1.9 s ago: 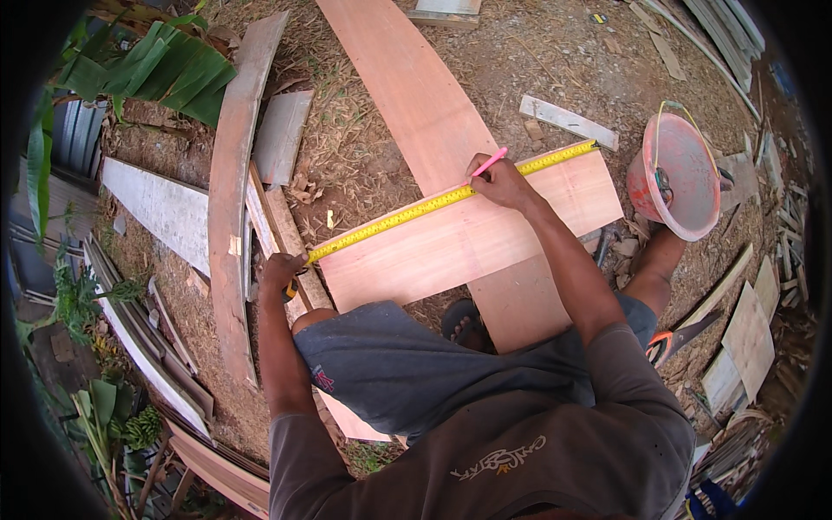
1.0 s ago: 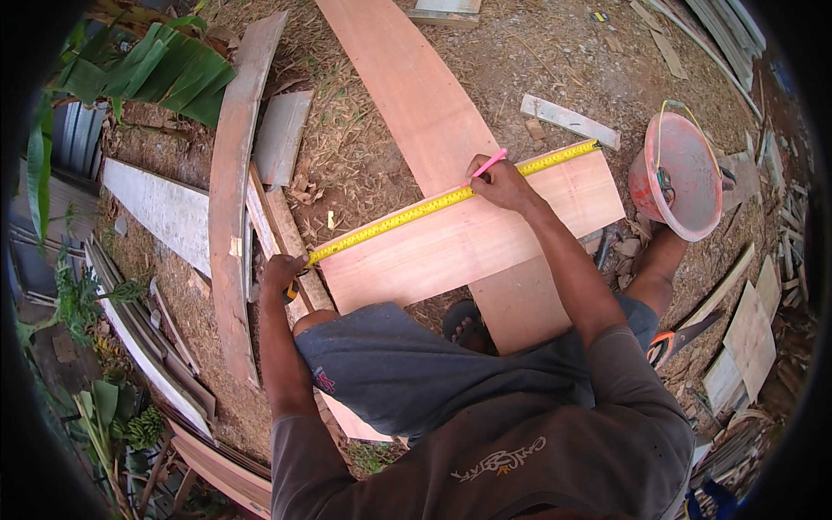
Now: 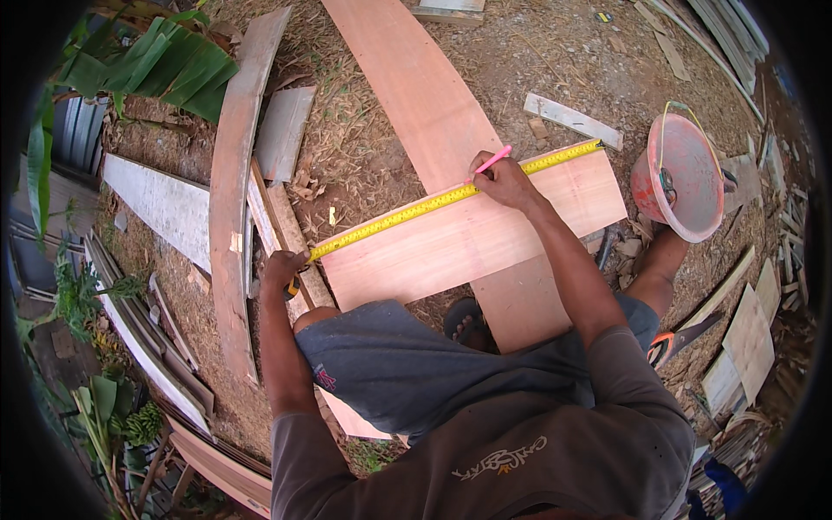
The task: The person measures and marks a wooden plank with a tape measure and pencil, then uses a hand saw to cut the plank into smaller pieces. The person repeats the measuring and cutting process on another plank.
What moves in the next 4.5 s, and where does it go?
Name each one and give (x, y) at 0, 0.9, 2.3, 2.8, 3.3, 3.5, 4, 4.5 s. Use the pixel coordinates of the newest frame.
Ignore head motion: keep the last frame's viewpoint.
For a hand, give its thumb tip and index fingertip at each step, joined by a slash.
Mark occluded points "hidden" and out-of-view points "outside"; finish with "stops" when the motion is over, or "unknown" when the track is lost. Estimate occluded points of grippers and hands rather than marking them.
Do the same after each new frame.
yellow tape measure: (438, 201) (475, 257) (458, 273) stops
pink pencil: (494, 160) (510, 272) (517, 239) stops
left hand: (307, 253)/(296, 269) (302, 310)/(298, 314) (334, 334)/(328, 327) stops
right hand: (478, 178)/(477, 178) (496, 271)/(489, 250) (497, 254)/(497, 249) (503, 252)/(504, 248) stops

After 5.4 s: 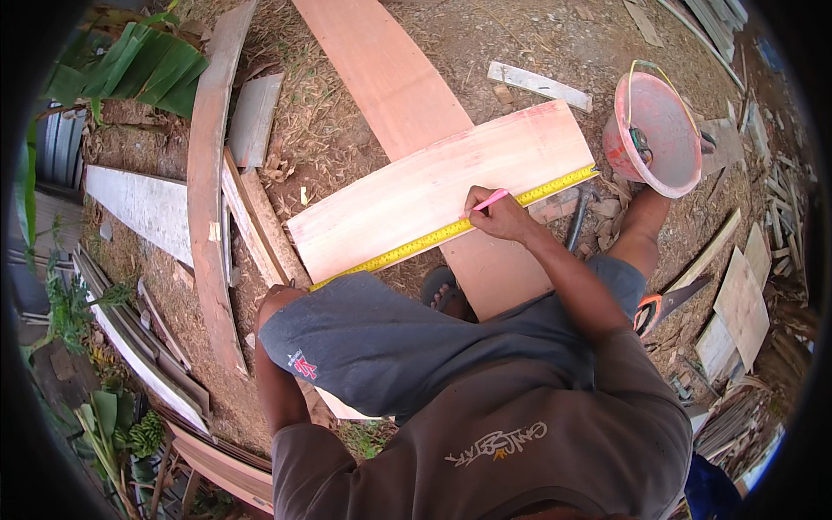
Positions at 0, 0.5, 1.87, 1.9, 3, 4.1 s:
yellow tape measure: (439, 235) (351, 89) hidden hidden hidden hidden
pink pencil: (489, 201) (552, 211) (672, 197) (674, 198) hidden (690, 167)
short wide wooden plank: (445, 188) (462, 183) (515, 61) (517, 58) (562, 63) (542, 48)
left hand: (308, 306)/(300, 304) (294, 306)/(289, 302) (277, 222)/(269, 210) (280, 207)/(271, 193) (454, 138)/(444, 110) (350, 125)/(359, 112)
right hand: (470, 214)/(472, 212) (540, 194)/(544, 188) (665, 152)/(659, 136) (667, 155)/(661, 139) (685, 138)/(679, 128) (690, 132)/(684, 109)

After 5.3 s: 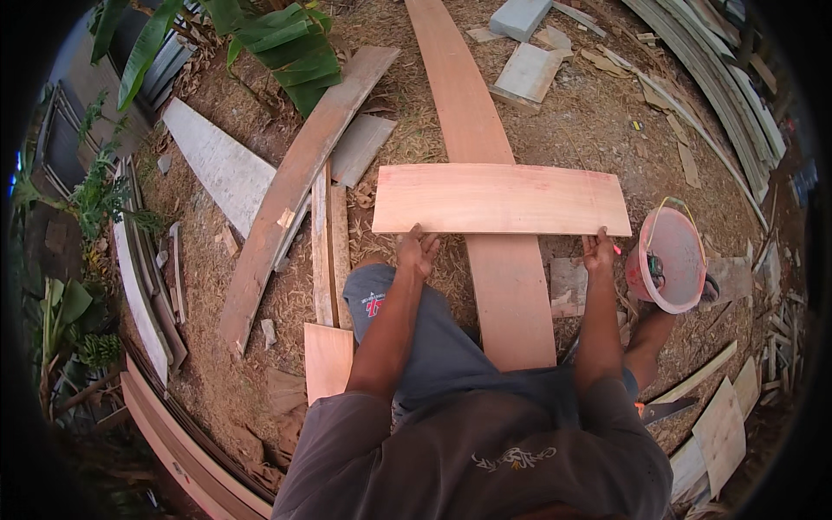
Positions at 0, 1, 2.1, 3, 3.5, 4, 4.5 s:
pink pencil: (615, 248) (658, 262) (638, 236) (693, 281) (671, 268) (648, 234) (613, 294)
short wide wooden plank: (502, 200) (488, 140) (637, 149) (642, 210) (630, 202) (641, 158) (507, 204)
left hand: (418, 224)/(418, 222) (408, 114)/(406, 114) (622, 62)/(586, 21) (524, 227)/(525, 204) (473, 221)/(477, 202) (552, 182)/(545, 138) (454, 213)/(471, 196)
right hand: (604, 226)/(603, 223) (648, 243)/(640, 242) (633, 208)/(627, 198) (687, 256)/(685, 251) (668, 244)/(665, 235) (643, 206)/(635, 190) (605, 285)/(604, 276)

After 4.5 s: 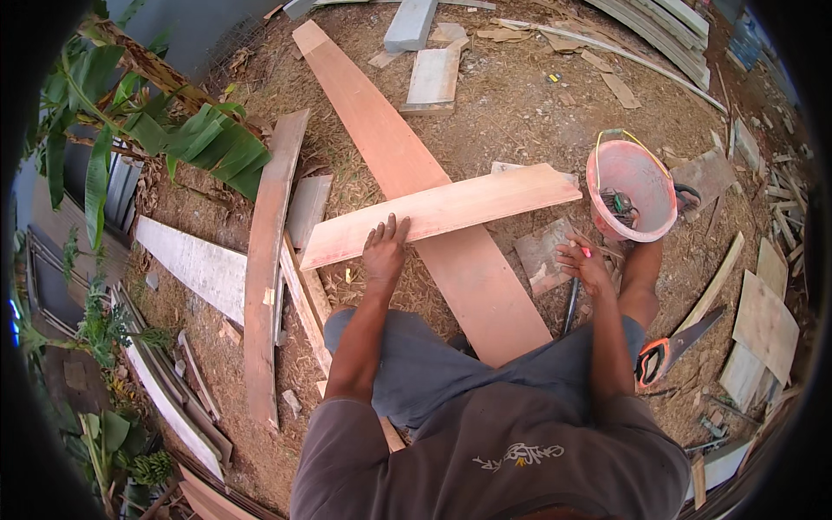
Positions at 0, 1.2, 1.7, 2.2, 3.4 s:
pink pencil: (582, 250) hidden hidden (620, 299) (515, 309)
short wide wooden plank: (442, 212) (461, 223) (471, 222) stops
hand saw with orange handle: (675, 347) (681, 340) (743, 308) (555, 224) (472, 271)
left hand: (398, 240)/(406, 218) (425, 235)/(395, 214) (437, 234)/(411, 212) (427, 232)/(412, 215) (452, 256)/(439, 219)
right hand: (570, 245)/(567, 237) (643, 351)/(650, 357) (729, 341)/(729, 338) (614, 289)/(601, 279) (520, 321)/(521, 304)

